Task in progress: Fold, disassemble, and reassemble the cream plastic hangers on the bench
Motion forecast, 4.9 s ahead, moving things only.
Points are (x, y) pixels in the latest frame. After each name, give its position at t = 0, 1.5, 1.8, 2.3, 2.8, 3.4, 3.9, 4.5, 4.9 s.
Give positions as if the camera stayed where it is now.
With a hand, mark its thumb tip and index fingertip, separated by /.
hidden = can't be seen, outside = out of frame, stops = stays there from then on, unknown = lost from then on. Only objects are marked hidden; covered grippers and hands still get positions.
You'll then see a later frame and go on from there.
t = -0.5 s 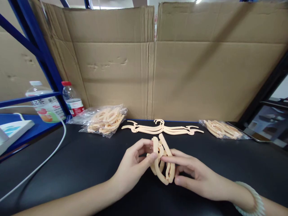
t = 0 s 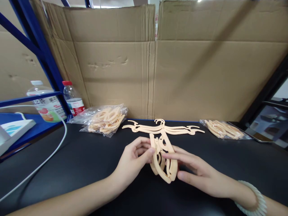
cream plastic folding hanger: (153, 166) (155, 154) (154, 152) (152, 149) stops
cream plastic folding hanger: (163, 157) (170, 156) (168, 153) (167, 151) stops
cream plastic folding hanger: (163, 130) (163, 130) (163, 130) (163, 130) (163, 130) (163, 130) (164, 130) (166, 127) (171, 118)
left hand: (157, 149)/(155, 146) (155, 174)/(164, 161) (156, 172)/(162, 162) (155, 166)/(161, 157) (152, 164)/(161, 157) (141, 139)/(143, 138) (142, 143)/(145, 140) stops
right hand: (178, 176)/(162, 157) (176, 175)/(168, 154) (174, 169)/(168, 155) (175, 167)/(165, 154) (177, 166)/(165, 153) (191, 134)/(186, 133) (188, 137)/(183, 134) (188, 135)/(187, 136) (193, 130)/(192, 130)

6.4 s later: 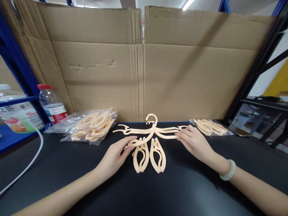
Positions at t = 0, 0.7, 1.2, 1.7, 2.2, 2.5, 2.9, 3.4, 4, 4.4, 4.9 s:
cream plastic folding hanger: (153, 130) (153, 129) (155, 137) (162, 167) (155, 166) (155, 166) (156, 167) (155, 169) (155, 169) (155, 170) (166, 151)
left hand: (133, 145)/(136, 138) (133, 145)/(136, 139) (132, 142)/(133, 136) (144, 148)/(142, 148) (148, 154)/(145, 147) (151, 161)/(152, 151) (152, 159)/(151, 154) (151, 159)/(147, 156) (150, 158)/(147, 157) (151, 162)/(149, 160) (146, 161)/(150, 155)
right hand: (179, 138)/(175, 136) (181, 138)/(172, 131) (177, 138)/(173, 133) (174, 146)/(177, 144) (167, 173)/(154, 164) (166, 183)/(151, 164) (167, 189)/(153, 167) (168, 186)/(154, 176) (169, 185)/(153, 178) (170, 194)/(152, 176) (172, 159)/(161, 151)

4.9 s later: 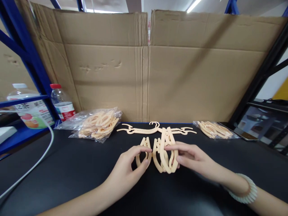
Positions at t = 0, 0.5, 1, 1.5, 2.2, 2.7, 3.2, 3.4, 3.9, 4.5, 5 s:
cream plastic folding hanger: (144, 154) (144, 149) (142, 148) (141, 150) (137, 152) stops
cream plastic folding hanger: (157, 129) (157, 129) (157, 129) (157, 129) (155, 132) (155, 132) (160, 121) (161, 117) (155, 128) (153, 127) (153, 127)
left hand: (149, 160)/(154, 154) (151, 182)/(162, 164) (152, 186)/(162, 165) (143, 157)/(149, 144) (137, 149)/(140, 144) (137, 151)/(140, 145) (137, 148)/(140, 144) (136, 148)/(139, 142) (135, 142)/(135, 137) (135, 142)/(138, 136) (136, 141)/(138, 137)
right hand: (175, 158)/(165, 151) (175, 158)/(171, 153) (174, 167)/(169, 149) (182, 139)/(178, 134) (182, 138)/(179, 133) (181, 137)/(183, 138) (186, 131)/(185, 129) (188, 130)/(186, 127) (188, 133)/(185, 131) (184, 137)/(179, 134) (188, 137)/(181, 132)

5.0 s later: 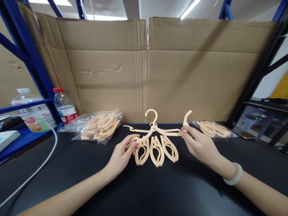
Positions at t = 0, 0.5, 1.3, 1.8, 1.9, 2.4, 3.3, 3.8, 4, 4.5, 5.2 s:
cream plastic folding hanger: (154, 127) (155, 128) (163, 138) (167, 167) (165, 166) (163, 160) (161, 160) (161, 165) (169, 150) (182, 145) (181, 146)
left hand: (138, 141)/(139, 137) (138, 142)/(140, 138) (142, 141)/(140, 142) (155, 156)/(148, 155) (157, 158)/(149, 159) (157, 159)/(153, 155) (155, 155)/(153, 156) (156, 158)/(152, 158) (152, 156)/(151, 154) (150, 160)/(153, 159) (160, 196)/(166, 166)
right hand: (187, 136)/(180, 132) (181, 138)/(178, 131) (186, 134)/(181, 131) (180, 141)/(182, 145) (177, 151)/(175, 154) (175, 170)/(160, 155) (177, 183)/(160, 162) (177, 197)/(158, 172) (177, 160)/(165, 150) (180, 149)/(180, 148) (181, 160)/(175, 147)

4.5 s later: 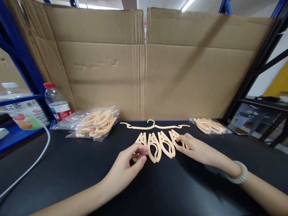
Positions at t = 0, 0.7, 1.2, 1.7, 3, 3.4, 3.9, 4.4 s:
cream plastic folding hanger: (154, 148) (153, 147) (150, 144) stops
cream plastic folding hanger: (154, 126) (154, 126) (154, 126) (154, 126) (157, 126) (159, 120) (163, 112) (167, 108)
left hand: (147, 157)/(150, 155) (156, 191)/(163, 162) (151, 175)/(157, 157) (133, 134)/(136, 139) (133, 136)/(135, 141) (133, 136)/(135, 141) (133, 135)/(134, 138) (130, 134)/(130, 131)
right hand: (177, 146)/(177, 144) (178, 156)/(171, 144) (174, 152)/(168, 139) (181, 130)/(178, 128) (181, 130)/(179, 130) (182, 128)/(180, 126) (185, 125)/(183, 124) (189, 123)/(187, 122)

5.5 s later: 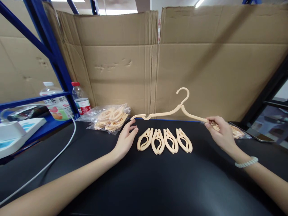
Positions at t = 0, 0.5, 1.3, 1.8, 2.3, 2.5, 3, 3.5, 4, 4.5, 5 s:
cream plastic folding hanger: (181, 106) (168, 122) (161, 120) (160, 119) (160, 120) (160, 121) (161, 123) (168, 135) (169, 154) (167, 148) (165, 149)
left hand: (138, 127)/(136, 120) (142, 131)/(135, 114) (148, 138)/(144, 121) (146, 131)/(143, 133) (146, 132)/(143, 134) (147, 132)/(143, 134) (147, 133)/(144, 137) (149, 134)/(145, 137) (161, 143)/(161, 146) (162, 146)/(162, 145) (160, 145)/(160, 147)
right hand: (206, 123)/(205, 122) (200, 128)/(198, 128) (192, 130)/(190, 129) (193, 132)/(187, 130) (192, 133)/(184, 129) (189, 137)/(183, 130) (186, 139)/(181, 130) (191, 131)/(184, 127) (183, 141)/(186, 141) (180, 161)/(167, 147) (180, 174)/(166, 149)

